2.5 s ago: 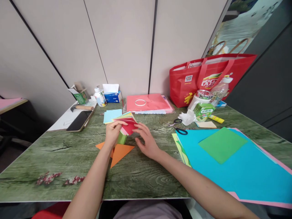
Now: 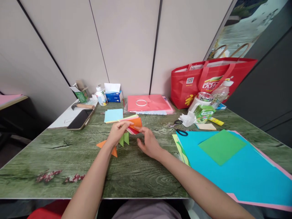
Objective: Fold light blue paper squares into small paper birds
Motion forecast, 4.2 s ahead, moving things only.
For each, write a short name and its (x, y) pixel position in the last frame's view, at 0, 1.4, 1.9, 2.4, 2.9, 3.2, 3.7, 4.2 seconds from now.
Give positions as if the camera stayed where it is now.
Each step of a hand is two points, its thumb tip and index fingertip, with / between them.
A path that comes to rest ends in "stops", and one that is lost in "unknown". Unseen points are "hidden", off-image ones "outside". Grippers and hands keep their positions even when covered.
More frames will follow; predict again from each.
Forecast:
stack of small multicolored paper squares: (133, 124) (123, 121) (126, 120) (132, 123) (132, 126) (108, 117) (105, 116) (107, 115)
folded green paper triangle: (125, 139) (125, 139) (125, 139) (125, 139) (125, 139) (125, 139) (116, 137) (116, 136)
folded orange paper triangle: (114, 151) (114, 151) (114, 151) (114, 151) (114, 151) (114, 151) (114, 151) (114, 142)
left hand: (131, 123)/(133, 124) (113, 123)/(113, 121) (117, 124)/(117, 118) (127, 119)/(127, 120) (128, 127)/(128, 125) (107, 121)/(105, 116) (102, 119)/(100, 116) (104, 119)/(103, 114)
right hand: (139, 139)/(137, 131) (140, 126)/(141, 127) (143, 123)/(143, 123) (139, 126)/(143, 125) (138, 126)/(142, 127) (133, 131)/(133, 136) (120, 135)/(122, 138) (124, 144)/(122, 132)

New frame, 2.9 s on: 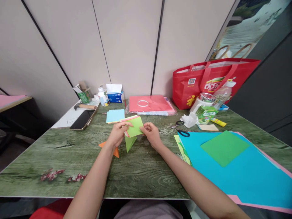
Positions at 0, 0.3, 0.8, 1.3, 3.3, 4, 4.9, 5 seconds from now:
stack of small multicolored paper squares: (134, 126) (111, 117) (107, 116) (110, 115) (122, 113) (126, 118) (130, 122) (130, 122)
folded green paper triangle: (130, 142) (130, 142) (119, 137) (119, 136) hidden hidden hidden hidden
folded orange paper triangle: (115, 151) (115, 151) (115, 151) (118, 142) hidden hidden hidden hidden
left hand: (131, 127)/(130, 125) (109, 121)/(108, 117) (104, 119)/(103, 116) (106, 119)/(105, 115) (119, 115)/(118, 114) (124, 118)/(123, 119) (126, 122)/(126, 122) (127, 122)/(127, 123)
right hand: (140, 126)/(144, 127) (135, 131)/(135, 136) (122, 136)/(124, 138) (126, 144)/(124, 133) unknown

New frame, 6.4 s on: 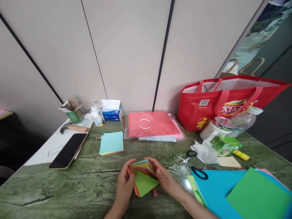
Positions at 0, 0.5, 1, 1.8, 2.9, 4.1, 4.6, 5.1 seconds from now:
stack of small multicolored paper squares: (144, 179) (147, 175) (148, 176) (150, 172) (148, 175) (153, 169) (144, 166) (170, 152)
left hand: (136, 168)/(133, 159) (142, 167)/(136, 153) (141, 165)/(140, 156) (147, 166)/(143, 170) (153, 174)/(149, 175) (145, 174)/(151, 162) (140, 167)/(141, 162) (144, 166)/(141, 160)
right hand: (152, 174)/(143, 161) (147, 176)/(144, 169) (149, 174)/(143, 171) (153, 167)/(151, 169) (154, 164)/(151, 168) (155, 169)/(150, 167) (152, 171)/(149, 166) (176, 150)/(174, 153)

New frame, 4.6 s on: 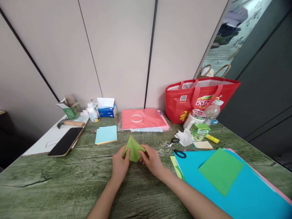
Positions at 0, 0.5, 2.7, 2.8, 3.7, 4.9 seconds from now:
stack of small multicolored paper squares: (133, 149) (156, 139) (126, 144) (115, 150) (125, 148) (124, 152)
left hand: (130, 150)/(131, 147) (133, 148)/(132, 146) (107, 145)/(110, 144) (111, 141)/(114, 141) (123, 145)/(126, 146) (122, 145)/(124, 148)
right hand: (139, 151)/(138, 149) (161, 137)/(160, 139) (133, 141)/(131, 141) (122, 145)/(121, 145) (131, 138)/(133, 146) (128, 142)/(133, 152)

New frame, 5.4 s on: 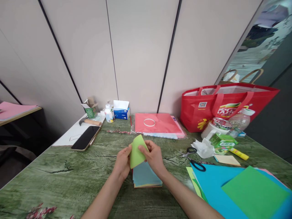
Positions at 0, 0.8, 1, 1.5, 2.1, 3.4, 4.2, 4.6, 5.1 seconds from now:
stack of small multicolored paper squares: (138, 152) (133, 151) (133, 150) (133, 152) (130, 149) (128, 148) (119, 135) (122, 134) (122, 134)
paper stack with light blue top: (146, 176) (146, 176) (146, 176) (146, 176) (146, 176) (146, 176) (146, 176) (146, 176) (158, 170)
left hand: (134, 145)/(134, 149) (133, 145)/(133, 151) (131, 144)/(130, 151) (132, 145)/(131, 152) (129, 144)/(129, 149) (120, 139)/(123, 142) (107, 140)/(107, 140) (121, 144)/(119, 143) (144, 156)/(141, 151)
right hand: (138, 146)/(140, 146) (135, 156)/(136, 157) (135, 155)/(137, 157) (135, 154)/(137, 158) (135, 153)/(138, 157) (136, 147)/(136, 150) (125, 130)/(126, 130) (160, 153)/(161, 152) (163, 186)/(162, 161)

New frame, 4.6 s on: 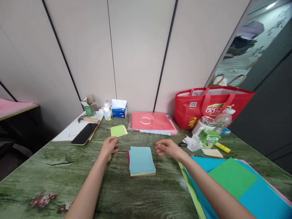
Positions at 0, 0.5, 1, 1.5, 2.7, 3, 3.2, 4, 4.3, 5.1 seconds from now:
paper stack with light blue top: (141, 161) (151, 160) (150, 152) (150, 153) (150, 157) stops
light blue paper square: hidden hidden hidden hidden (148, 151) (147, 148) (148, 146) (154, 156) (155, 156) (157, 152)
left hand: (119, 139)/(117, 138) (140, 148)/(137, 144) (141, 160)/(145, 155) (143, 163)/(143, 156) (140, 158)/(144, 159) (138, 155)/(141, 154) (139, 155)/(143, 153) (153, 153)/(151, 156) (155, 157)/(151, 158) (149, 148)/(148, 155)
right hand: (154, 146)/(155, 146) (156, 174)/(156, 154) (154, 161)/(153, 151) (154, 167)/(153, 154) (165, 123)/(159, 126) (157, 134)/(157, 136) (162, 146)/(162, 150) (163, 153)/(161, 153) (161, 157)/(161, 153) (166, 154)/(162, 152)

